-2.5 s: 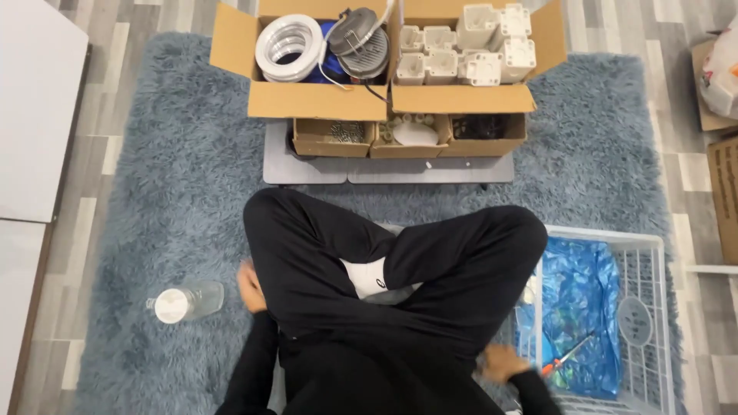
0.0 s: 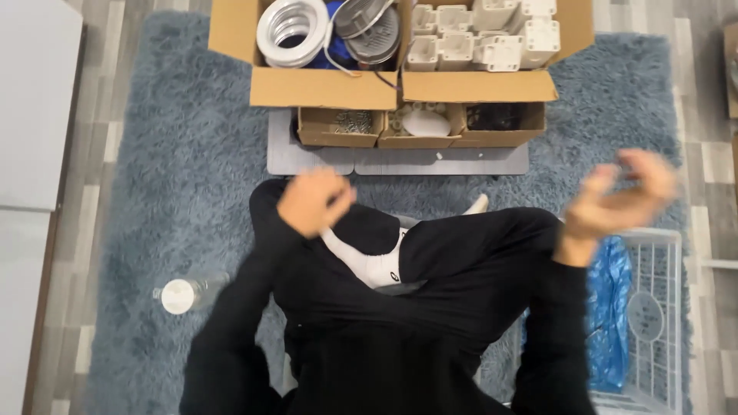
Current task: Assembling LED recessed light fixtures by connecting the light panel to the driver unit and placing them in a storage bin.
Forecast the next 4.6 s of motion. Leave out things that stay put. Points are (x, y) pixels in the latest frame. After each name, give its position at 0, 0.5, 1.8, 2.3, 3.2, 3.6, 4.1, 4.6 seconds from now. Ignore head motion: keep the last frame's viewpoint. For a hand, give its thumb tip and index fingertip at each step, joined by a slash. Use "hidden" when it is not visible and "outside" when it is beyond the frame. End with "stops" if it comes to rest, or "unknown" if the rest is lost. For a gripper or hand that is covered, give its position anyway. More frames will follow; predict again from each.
white trim ring: (292, 30) (281, 12) (334, 108) (351, 104) (385, 115) (354, 121) (390, 103) (393, 105)
frosted diffuser disc: (426, 122) (426, 122) hidden (404, 121) (393, 112) (400, 114) (405, 97) (397, 106)
left hand: (353, 197)/(342, 199) (311, 41)/(297, 25) (310, 131)/(292, 101) (330, 132)/(310, 100) (375, 148)/(348, 112) (342, 154)/(314, 115) (370, 131)/(350, 95) (386, 143)/(363, 105)
right hand: (621, 168)/(632, 170) (532, 157)/(544, 149) (399, 120)/(404, 127) (426, 122)/(409, 123) (414, 107)/(421, 87) (422, 109)/(426, 88) (427, 89)/(434, 70) (419, 99)/(420, 81)

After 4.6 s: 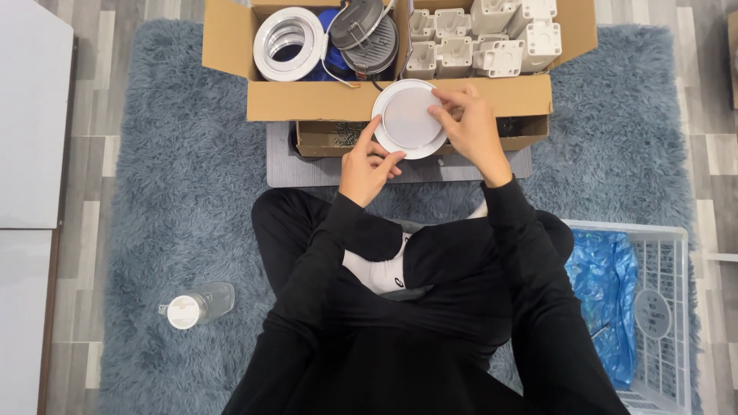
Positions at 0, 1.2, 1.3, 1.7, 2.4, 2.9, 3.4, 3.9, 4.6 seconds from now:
white trim ring: (411, 119) (412, 118) (414, 116) (415, 111) (415, 112) (419, 117) (421, 114) (441, 105) (424, 103)
frosted diffuser disc: (412, 118) (413, 117) (415, 115) (416, 111) (416, 113) (419, 117) (421, 114) (442, 105) (425, 102)
left hand: (401, 154)/(377, 117) (405, 156)/(381, 120) (403, 152)/(385, 121) (397, 145)/(373, 114) (399, 154)/(375, 118) (400, 155)/(378, 119) (401, 138)/(403, 124) (413, 132)/(411, 107) (426, 153)/(394, 104)
right hand: (433, 110)/(434, 92) (419, 123)/(426, 108) (422, 122)/(429, 107) (429, 121)/(433, 108) (434, 128)/(443, 105) (433, 129)/(443, 108) (432, 135)/(436, 104) (447, 112)/(452, 85) (437, 120)/(452, 102)

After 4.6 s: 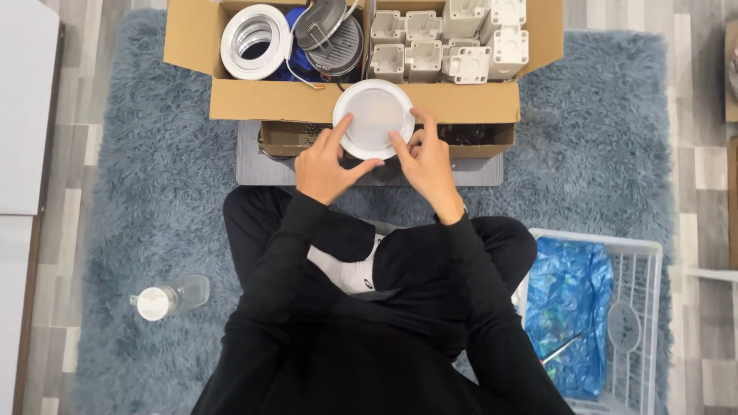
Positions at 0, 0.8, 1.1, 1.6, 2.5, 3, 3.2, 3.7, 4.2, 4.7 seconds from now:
white trim ring: (374, 119) (363, 106) (363, 106) (363, 106) (363, 106) (363, 106) (363, 106) (365, 101) stops
frosted diffuser disc: (374, 119) (362, 105) (362, 105) (362, 105) (362, 105) hidden hidden hidden hidden hidden
grey LED housing with wire: (319, 22) (319, 22) (326, 11) (288, 9) (358, 144) (369, 122) (367, 114) (372, 100) stops
left hand: (383, 166)/(351, 116) (328, 51)/(308, 22) (355, 30)/outside (317, 8)/outside (349, 156)/(327, 118) (356, 130)/(343, 91) (349, 118)/(346, 88) (358, 107)/(353, 80) (360, 107)/(355, 83) (360, 111)/(355, 86)
right hand: (394, 134)/(413, 116) (399, 185)/(404, 168) (371, 209)/(371, 197) (371, 205)/(371, 193) (374, 173)/(393, 142) (393, 124)/(405, 101) (388, 120)/(393, 97) (389, 106)/(395, 87) (388, 107)/(396, 89) (389, 114)/(396, 94)

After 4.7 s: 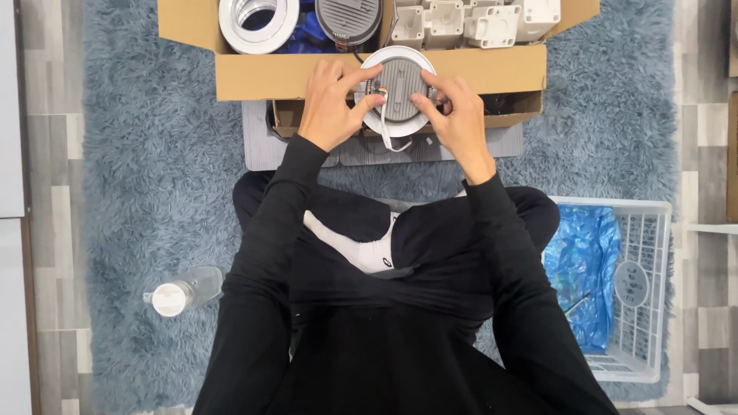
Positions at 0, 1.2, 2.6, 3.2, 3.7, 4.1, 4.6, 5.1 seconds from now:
white trim ring: (398, 91) (419, 123) (399, 271) (408, 267) (448, 249) (653, 257) (600, 250) (601, 249)
frosted diffuser disc: hidden hidden hidden hidden (449, 249) (653, 257) (600, 250) (600, 249)
grey LED housing with wire: (399, 89) (405, 123) (385, 272) (392, 268) (429, 244) (625, 248) hidden hidden
left hand: (385, 98)/(379, 71) (412, 154)/(408, 85) (397, 299)/(392, 233) (417, 292)/(399, 225) (415, 269)/(430, 236) (413, 259)/(419, 241) (398, 253)/(400, 239) (381, 239)/(382, 224)
right hand: (415, 99)/(423, 77) (431, 133)/(446, 104) (399, 317)/(407, 215) (422, 290)/(412, 206) (466, 248)/(468, 227) (636, 266)/(654, 256) (597, 259)/(611, 264) (622, 257)/(636, 264)

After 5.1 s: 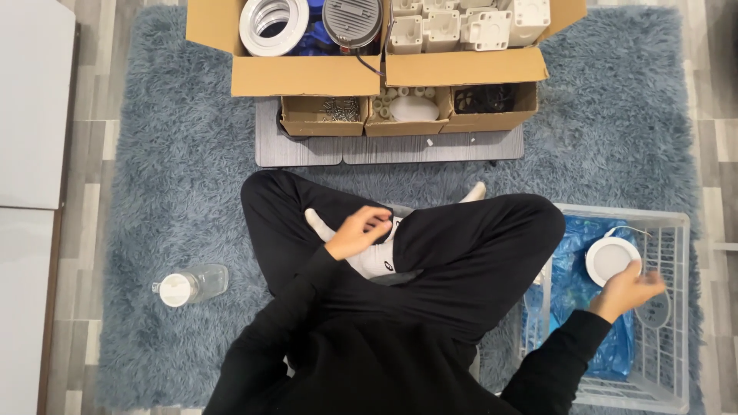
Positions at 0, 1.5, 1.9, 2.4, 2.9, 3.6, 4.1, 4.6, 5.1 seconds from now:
white trim ring: (273, 23) (273, 23) (273, 23) hidden hidden (348, 77) (370, 84) (387, 103) (397, 107)
frosted diffuser disc: (414, 110) (414, 110) (414, 110) (414, 110) (414, 110) (411, 115) (408, 119) (416, 99) (394, 104)
grey low table: (389, 148) (407, 145) (393, 165) (385, 158) stops
left hand: (387, 229)/(389, 215) (280, 128)/(276, 119) (265, 146)/(262, 138) unknown
right hand: (637, 262)/(652, 270) (533, 136)/(539, 128) (524, 151)/(527, 144) (523, 152)/(525, 143) (522, 147)/(528, 141) (383, 126)/(398, 130) (450, 129)/(436, 119) (446, 98)/(453, 70) (416, 105)/(417, 83)

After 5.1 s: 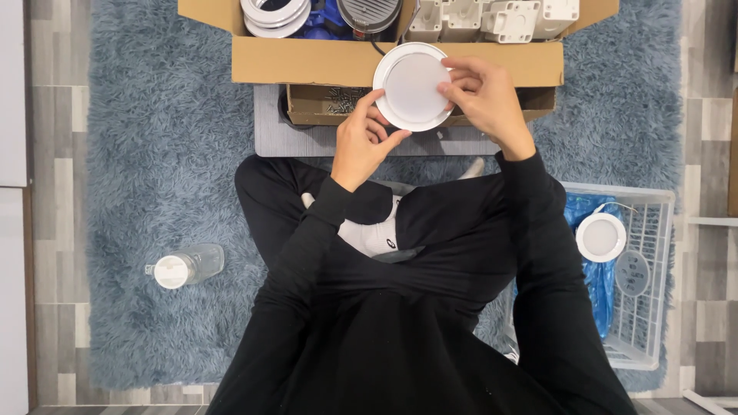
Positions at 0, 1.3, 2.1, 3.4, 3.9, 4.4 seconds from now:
grey LED housing with wire: (369, 10) (369, 10) (369, 10) (369, 10) outside outside
left hand: (407, 136)/(384, 92) (408, 139)/(388, 97) (400, 130)/(382, 97) (400, 113)/(380, 84) unknown
right hand: (440, 90)/(443, 63) (443, 84)/(444, 64) (424, 98)/(441, 66) (429, 100)/(441, 71) (438, 103)/(453, 75) (438, 106)/(451, 76)

